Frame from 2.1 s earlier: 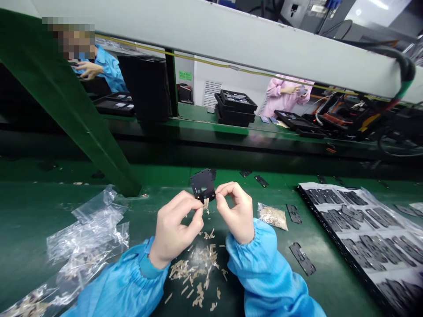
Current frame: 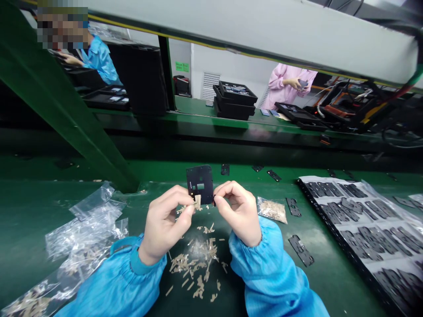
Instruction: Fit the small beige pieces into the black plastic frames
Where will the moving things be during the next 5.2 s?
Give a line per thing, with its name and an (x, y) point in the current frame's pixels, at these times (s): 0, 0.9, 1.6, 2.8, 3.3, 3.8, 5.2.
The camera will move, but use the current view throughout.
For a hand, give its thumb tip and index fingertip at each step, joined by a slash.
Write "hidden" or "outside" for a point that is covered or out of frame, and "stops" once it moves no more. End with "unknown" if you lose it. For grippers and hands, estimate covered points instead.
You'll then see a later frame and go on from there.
black plastic frame: (200, 184) (201, 190) (205, 189) (208, 191) (206, 193) (212, 166) (237, 176)
black plastic frame: (225, 169) (225, 169) (225, 169) (225, 169) (225, 169) (225, 169) (191, 176)
bunch of small beige pieces: (197, 202) (194, 205) (197, 203) (201, 205) (200, 209) (189, 185) (200, 188)
left hand: (192, 205)/(195, 213) (189, 207)/(191, 214) (194, 205)/(194, 212) (200, 205)/(196, 215) (196, 210)/(196, 220) (187, 192)/(190, 197) (197, 193)/(201, 197)
right hand: (217, 197)/(219, 203) (214, 207)/(218, 212) (215, 205)/(218, 209) (200, 217)/(208, 208) (219, 213)/(219, 223) (217, 177)/(217, 184) (203, 193)/(202, 195)

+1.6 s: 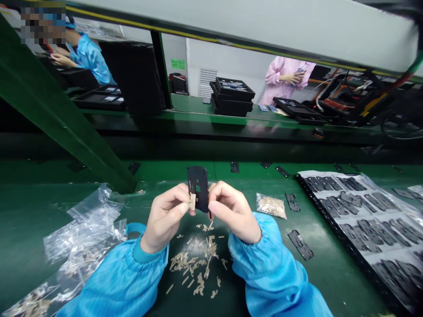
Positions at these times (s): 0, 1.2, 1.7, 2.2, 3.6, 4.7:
black plastic frame: (198, 188) (202, 189) (199, 192) (209, 164) (232, 173) (232, 173)
black plastic frame: (235, 166) (235, 166) (235, 166) (235, 166) (185, 175) (186, 180)
bunch of small beige pieces: (192, 202) (196, 204) (195, 208) (184, 184) (196, 186) (194, 194)
left hand: (189, 204)/(189, 212) (195, 204)/(191, 214) (191, 209)/(191, 219) (183, 191)/(186, 196) (193, 192)/(197, 195) (187, 197)/(191, 203)
right hand: (209, 203)/(213, 208) (195, 216)/(204, 207) (214, 211)/(215, 221) (214, 174)/(215, 182) (199, 192)/(198, 193) (204, 200)/(196, 202)

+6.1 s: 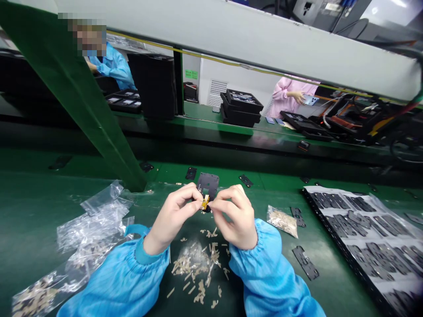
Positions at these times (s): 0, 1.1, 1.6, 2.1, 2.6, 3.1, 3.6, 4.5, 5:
left hand: (201, 201)/(199, 211) (202, 197)/(202, 206) (203, 201)/(207, 205) (203, 201)/(208, 204) (203, 201)/(208, 206) (203, 202)/(208, 206) (205, 203)/(210, 208) stops
right hand: (214, 206)/(207, 208) (220, 203)/(220, 206) (220, 197)/(222, 202) (219, 198)/(219, 205) (218, 200)/(219, 204) stops

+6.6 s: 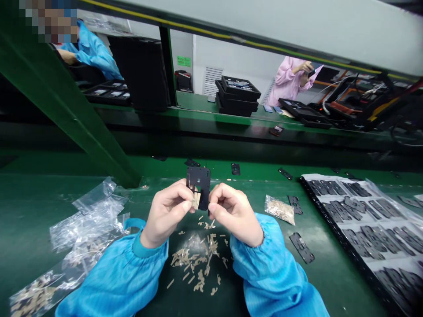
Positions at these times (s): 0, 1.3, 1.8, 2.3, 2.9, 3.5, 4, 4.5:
black plastic frame: (198, 186) (200, 187) (201, 186) (196, 185) (193, 181) (234, 170) (238, 171) (248, 174)
black plastic frame: (192, 163) (192, 163) (192, 163) (192, 163) (192, 163) (192, 163) (215, 162) hidden
bunch of small beige pieces: (196, 200) (197, 194) (198, 193) (201, 201) (196, 193) (180, 178) (192, 179) (201, 186)
left hand: (192, 201)/(191, 212) (196, 194)/(195, 202) (196, 194)/(195, 202) (195, 204)/(199, 213) (192, 195)/(195, 203) (178, 180)/(180, 187) (189, 180)/(192, 186) (199, 188)/(201, 195)
right hand: (208, 206)/(214, 210) (208, 203)/(207, 201) (196, 213)/(206, 199) (214, 202)/(215, 214) (201, 206)/(205, 209) (231, 173)/(234, 172) (220, 168)/(221, 166) (213, 182)/(212, 181)

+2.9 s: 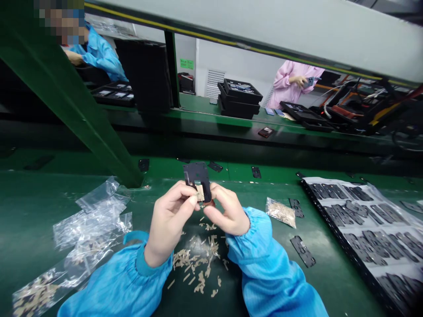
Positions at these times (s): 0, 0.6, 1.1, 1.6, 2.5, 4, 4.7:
black plastic frame: (198, 181) (235, 172) (249, 173) (290, 177) stops
black plastic frame: (215, 166) (215, 166) (218, 163) hidden hidden (208, 188) (208, 186)
bunch of small beige pieces: (200, 193) (184, 178) (195, 179) (204, 186) (206, 190) (203, 194) (203, 191)
left hand: (196, 195)/(199, 203) (182, 180)/(184, 187) (192, 180)/(194, 187) (202, 188)/(204, 196) (201, 191)/(205, 196) (199, 194)/(198, 204) (200, 192)/(201, 200)
right hand: (204, 206)/(208, 210) (232, 175)/(235, 174) (221, 169)/(223, 167) (216, 183)/(215, 182) (216, 190)/(209, 193) (213, 200)/(207, 201) (218, 197)/(217, 200)

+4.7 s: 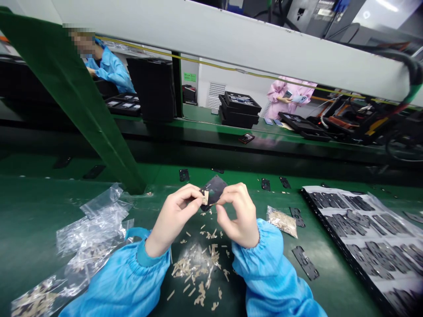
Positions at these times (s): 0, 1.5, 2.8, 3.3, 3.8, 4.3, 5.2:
right hand: (219, 203)/(219, 207) (218, 200)/(221, 205) (218, 205)/(222, 207) (216, 208)/(222, 208) (217, 206)/(220, 216) (217, 208)/(216, 212) (207, 222)/(218, 217)

